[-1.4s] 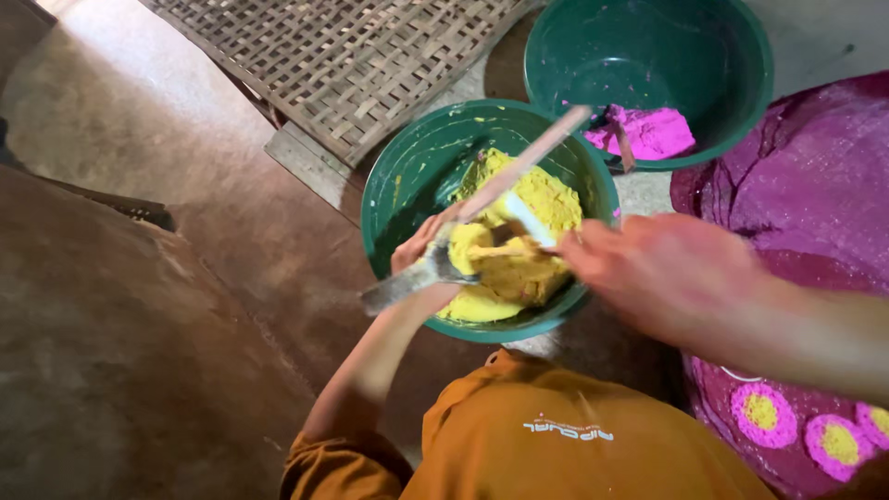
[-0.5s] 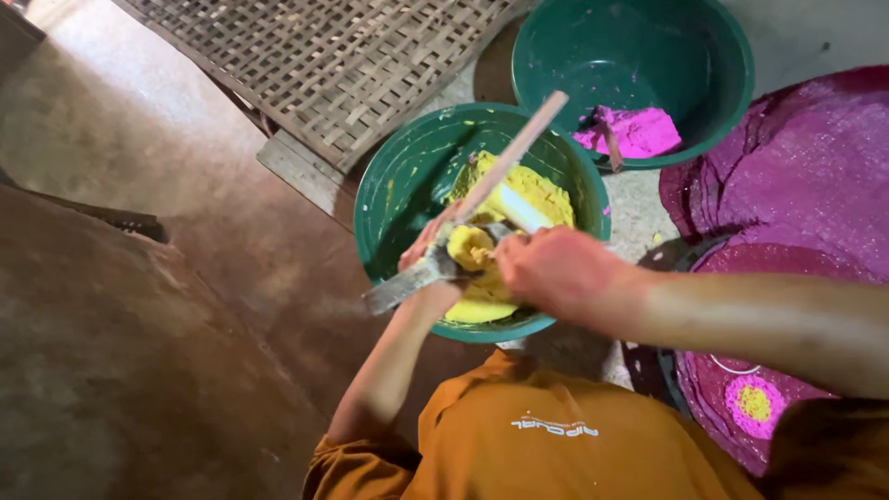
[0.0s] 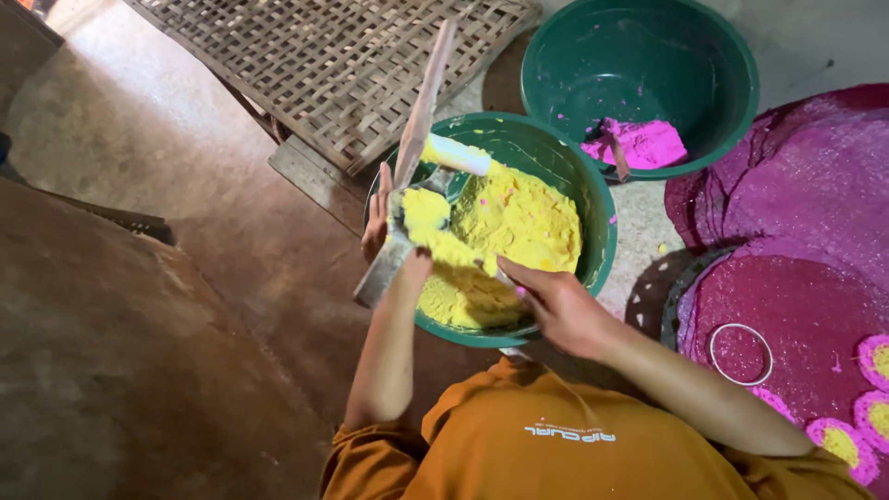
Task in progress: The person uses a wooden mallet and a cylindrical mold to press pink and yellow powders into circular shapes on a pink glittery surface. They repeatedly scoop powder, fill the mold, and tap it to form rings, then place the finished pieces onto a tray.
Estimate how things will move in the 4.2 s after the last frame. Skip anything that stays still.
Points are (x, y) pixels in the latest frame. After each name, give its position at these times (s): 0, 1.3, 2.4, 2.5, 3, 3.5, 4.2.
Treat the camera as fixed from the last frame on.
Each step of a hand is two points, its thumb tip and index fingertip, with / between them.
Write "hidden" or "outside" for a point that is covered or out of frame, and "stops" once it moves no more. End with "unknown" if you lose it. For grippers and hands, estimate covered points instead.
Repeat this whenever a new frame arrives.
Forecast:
wooden press mold with brass cylinder: (406, 229) (648, 356) outside outside (837, 382) (836, 352) outside
wooden press handle with white plunger: (420, 132) outside outside outside outside (884, 371) outside
wooden spatula with yellow dough smears: (483, 268) (512, 284) stops
thin metal shaping ring: (740, 354) (740, 354) (740, 354) (740, 354) (740, 354) (740, 354) (766, 384)
left hand: (440, 212)/(418, 184) (687, 395)/(690, 366) (877, 315)/outside (852, 293)/(877, 287) (789, 278)/(803, 283) (801, 248)/(814, 258) (788, 422)/(830, 343)
right hand: (520, 290)/(499, 252) (875, 445)/outside outside outside outside outside/(879, 436) outside

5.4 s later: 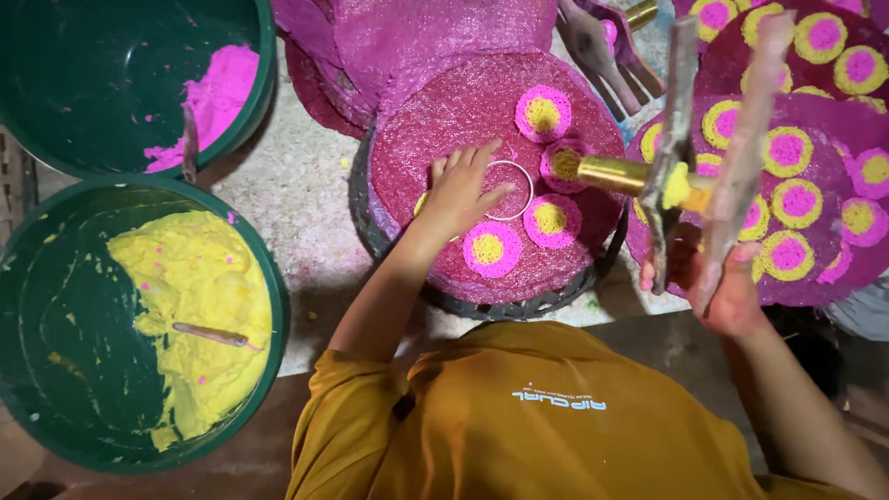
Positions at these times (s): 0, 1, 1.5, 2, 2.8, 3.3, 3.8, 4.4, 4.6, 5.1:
wooden press mold with brass cylinder: (667, 181) (504, 195) (476, 195) (592, 161) (579, 242) outside outside outside outside outside
wooden press handle with white plunger: (736, 174) (529, 168) (495, 167) (632, 142) (625, 238) outside outside outside outside outside
wooden spatula with yellow dough smears: (213, 335) (213, 335) (213, 335) (213, 335) (213, 335) (213, 335) (213, 335) (161, 336) (115, 351) (194, 385)
thin metal shaping ring: (503, 190) (489, 203) (489, 203) (492, 196) (421, 160) (374, 168) stops
left hand: (511, 189)/(494, 136) (407, 126)/(426, 135) (371, 117)/(396, 129) (503, 171)/(477, 131) (503, 261)/(482, 152) (378, 499)/(386, 475) outside (31, 489)/(3, 491) (21, 488)/outside outside
right hand: (756, 242)/(667, 228) (562, 178)/(589, 214) (526, 183)/(546, 200) (678, 170)/(673, 214) (629, 317)/(628, 314) outside/(456, 481) outside/(218, 475) (119, 390)/(123, 368) (95, 363)/(92, 359) (176, 412)/(140, 418)

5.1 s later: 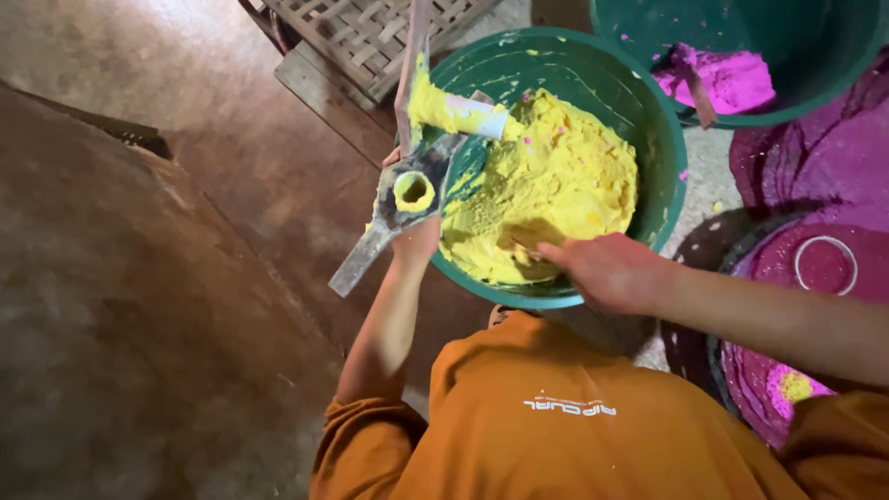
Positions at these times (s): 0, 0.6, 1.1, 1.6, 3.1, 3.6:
wooden press mold with brass cylinder: (410, 194) (517, 235) (520, 238) (521, 228) (603, 230) (798, 436)
wooden press handle with white plunger: (418, 97) (612, 174) (622, 168) (628, 151) (806, 119) outside
wooden spatula with yellow dough smears: (531, 251) hidden hidden hidden hidden (678, 274)
left hand: (438, 172)/(416, 147) (567, 254)/(564, 194) (564, 254)/(562, 198) (560, 245)/(559, 187) (618, 268)/(638, 238) (803, 483)/(814, 433)
right hand: (583, 277)/(538, 247) (628, 264)/(617, 245) (613, 264)/(611, 254) (611, 260)/(610, 239) (847, 236)/(860, 108) outside

